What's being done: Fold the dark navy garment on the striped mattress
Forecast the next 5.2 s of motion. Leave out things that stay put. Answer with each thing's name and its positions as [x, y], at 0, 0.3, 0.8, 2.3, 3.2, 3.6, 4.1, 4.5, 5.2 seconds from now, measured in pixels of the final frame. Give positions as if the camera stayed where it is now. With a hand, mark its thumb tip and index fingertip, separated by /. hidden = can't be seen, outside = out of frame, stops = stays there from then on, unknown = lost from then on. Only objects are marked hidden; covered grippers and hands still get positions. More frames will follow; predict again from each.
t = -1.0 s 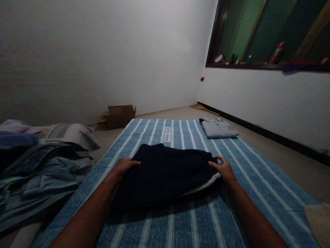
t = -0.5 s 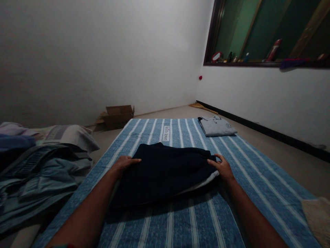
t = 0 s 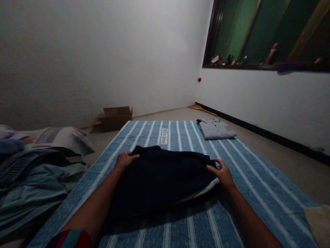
left hand: [140, 154]/[136, 156] [140, 155]/[136, 153] [168, 169]/[163, 158] unknown

